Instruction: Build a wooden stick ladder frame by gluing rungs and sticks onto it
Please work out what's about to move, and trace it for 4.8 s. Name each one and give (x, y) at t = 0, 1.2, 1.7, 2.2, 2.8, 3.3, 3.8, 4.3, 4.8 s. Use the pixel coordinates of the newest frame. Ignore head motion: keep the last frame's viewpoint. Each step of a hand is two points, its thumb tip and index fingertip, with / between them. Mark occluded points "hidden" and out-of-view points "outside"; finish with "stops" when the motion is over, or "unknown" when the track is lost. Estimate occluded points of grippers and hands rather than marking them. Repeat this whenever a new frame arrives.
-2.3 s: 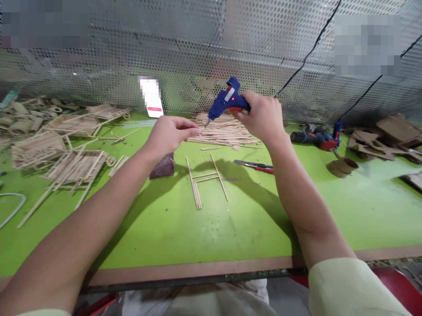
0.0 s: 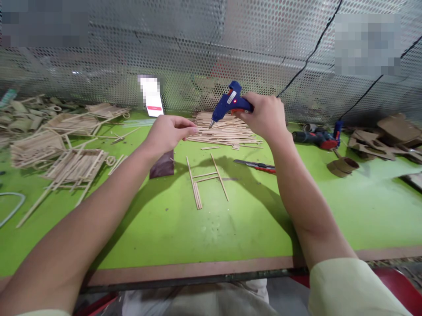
blue hot glue gun: (229, 101) (237, 96) (236, 98) (236, 101) (262, 97) (277, 117) (276, 137) (273, 137) (273, 137)
short wooden stick: (205, 127) (203, 125) (203, 125) (201, 122) (185, 88) (168, 73) (146, 52) (204, 132) (206, 173)
left hand: (196, 131)/(196, 131) (193, 128)/(192, 129) (192, 129)/(192, 129) (190, 126)/(189, 125) (174, 96)/(161, 99) unknown
right hand: (238, 112)/(240, 110) (243, 108)/(246, 105) (242, 109)/(246, 108) (241, 111)/(245, 107) (264, 109)/(268, 103) (277, 124)/(282, 119) (279, 133)/(281, 128) (299, 130)/(300, 134) (242, 170)/(238, 174)

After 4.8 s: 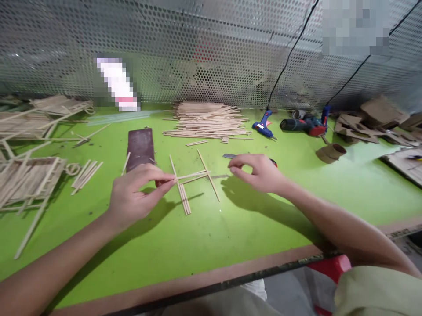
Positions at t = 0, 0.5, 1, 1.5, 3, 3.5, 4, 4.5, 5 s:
short wooden stick: (191, 176) (194, 182) (209, 192) (196, 199) (193, 201) (193, 201) (189, 202) stops
left hand: (173, 182)/(180, 185) (176, 186)/(180, 188) (184, 198)/(185, 186) (197, 221)/(192, 179) (197, 217)/(193, 175) (197, 216)/(193, 175) (198, 216)/(194, 175) stops
right hand: (232, 168)/(228, 172) (212, 183)/(210, 184) (215, 178)/(218, 182) (194, 185)/(202, 188) (201, 192)/(194, 189) (200, 194)/(192, 189) (203, 194)/(195, 195) (201, 201)/(189, 199) (201, 201)/(188, 199)

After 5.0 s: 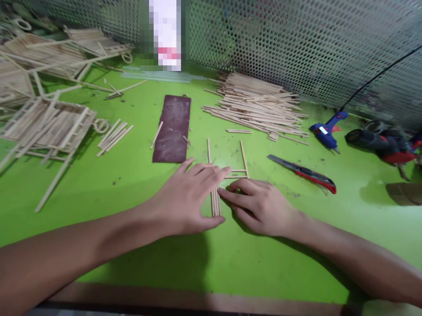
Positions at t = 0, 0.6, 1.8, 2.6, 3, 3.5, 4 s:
left hand: (226, 216)/(228, 171) (225, 219)/(228, 171) (210, 210)/(222, 171) (219, 195)/(224, 169) (220, 197)/(223, 169) (215, 193)/(221, 171) (218, 193)/(220, 172)
right hand: (234, 204)/(217, 194) (237, 200)/(225, 197) (228, 204)/(219, 192) (221, 206)/(215, 189) stops

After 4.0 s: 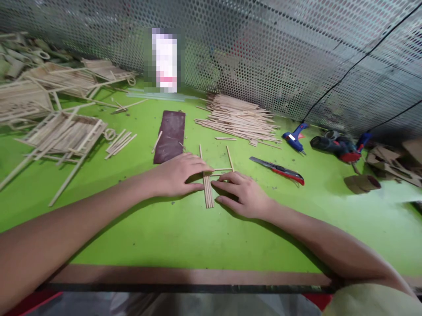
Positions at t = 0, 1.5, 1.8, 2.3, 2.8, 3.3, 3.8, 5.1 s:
left hand: (210, 188)/(212, 173) (210, 194)/(214, 170) (210, 194)/(214, 170) (212, 196)/(213, 171) (211, 195)/(212, 175) (212, 194)/(213, 174) (212, 194)/(212, 174) (217, 210)/(220, 169)
right hand: (215, 198)/(208, 184) (212, 205)/(207, 184) (212, 204)/(207, 184) (214, 203)/(208, 184) (216, 201)/(208, 184) (217, 201)/(208, 185) (217, 201)/(208, 185) (234, 179)/(227, 181)

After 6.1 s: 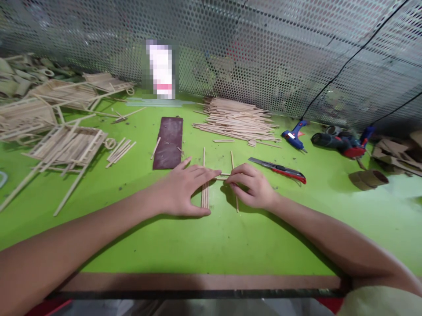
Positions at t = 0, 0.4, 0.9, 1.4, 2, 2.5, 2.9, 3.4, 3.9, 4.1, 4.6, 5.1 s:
left hand: (213, 213)/(220, 174) (210, 214)/(221, 176) (208, 214)/(219, 175) (206, 213)/(214, 172) stops
right hand: (232, 184)/(225, 185) (231, 187)/(223, 187) (231, 188)/(224, 188) (225, 196)/(219, 194) (211, 194)/(208, 187) (207, 187)/(207, 187) (207, 183)/(209, 184) (210, 188)/(209, 192) (216, 177)/(216, 180) (217, 178)/(213, 179) (215, 181)/(210, 181) (218, 181)/(210, 180)

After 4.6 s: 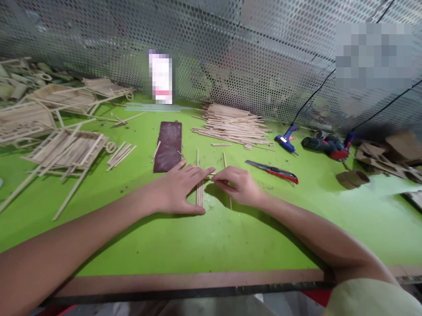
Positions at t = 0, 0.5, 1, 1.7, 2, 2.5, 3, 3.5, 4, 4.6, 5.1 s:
short wooden stick: (222, 145) (222, 145) (222, 145) (222, 145) (222, 145) (216, 147) (211, 150) (204, 166) (206, 167) (214, 173) (213, 171)
left hand: (208, 213)/(213, 171) (208, 213)/(213, 172) (208, 212)/(212, 172) (206, 212)/(215, 172) (209, 209)/(216, 177) (205, 188)/(212, 174) (199, 169)/(199, 162) (201, 169)/(198, 167) (200, 169)/(199, 167) (200, 173)/(199, 176) (199, 174)/(200, 173)
right hand: (214, 183)/(209, 183) (217, 183)/(210, 182) (218, 184)/(206, 184) (168, 122)/(156, 111) (218, 137)/(218, 137) (223, 142)/(223, 143) (212, 152)/(206, 149) (210, 166)/(206, 165) (208, 169)/(206, 167) (302, 132)/(288, 127) (295, 135)/(288, 136)

